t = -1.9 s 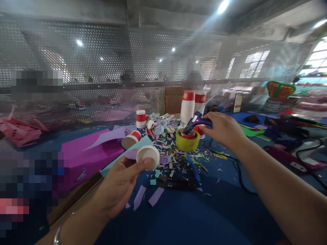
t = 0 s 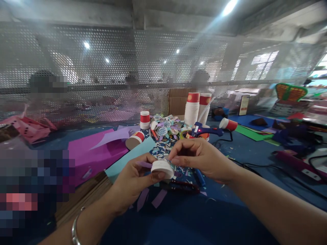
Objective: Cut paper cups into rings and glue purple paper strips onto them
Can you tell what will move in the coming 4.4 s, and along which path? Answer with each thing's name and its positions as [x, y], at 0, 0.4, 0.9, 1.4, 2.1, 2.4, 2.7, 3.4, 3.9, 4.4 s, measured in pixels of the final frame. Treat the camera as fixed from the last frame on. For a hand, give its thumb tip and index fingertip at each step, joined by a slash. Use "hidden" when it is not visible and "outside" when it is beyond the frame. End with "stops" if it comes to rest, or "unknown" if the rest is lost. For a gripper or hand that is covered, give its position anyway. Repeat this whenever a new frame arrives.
white paper cup ring with purple strip: [162, 169] [162, 169] [163, 170] [163, 169] [162, 171] [149, 155] [144, 154] [141, 154] [151, 163] [158, 169]
small light blue paper piece: [168, 159] [168, 160] [168, 160] [173, 160] [172, 164] [158, 146] [155, 148] [152, 147] [162, 157] hidden
left hand: [168, 173]/[162, 171] [168, 173]/[161, 171] [168, 173]/[161, 172] [167, 174]/[160, 171] [165, 174]/[162, 171] [151, 156]/[146, 152] [148, 150]/[145, 145] [145, 152]/[141, 149] [157, 166]/[153, 164] [156, 171]/[156, 173]
right hand: [170, 163]/[170, 161] [168, 164]/[169, 162] [169, 165]/[171, 163] [170, 167]/[168, 160] [171, 158]/[169, 158] [171, 156]/[169, 158] [162, 174]/[160, 174] [179, 172]/[169, 174] [179, 158]/[178, 161] [163, 158]/[170, 163]

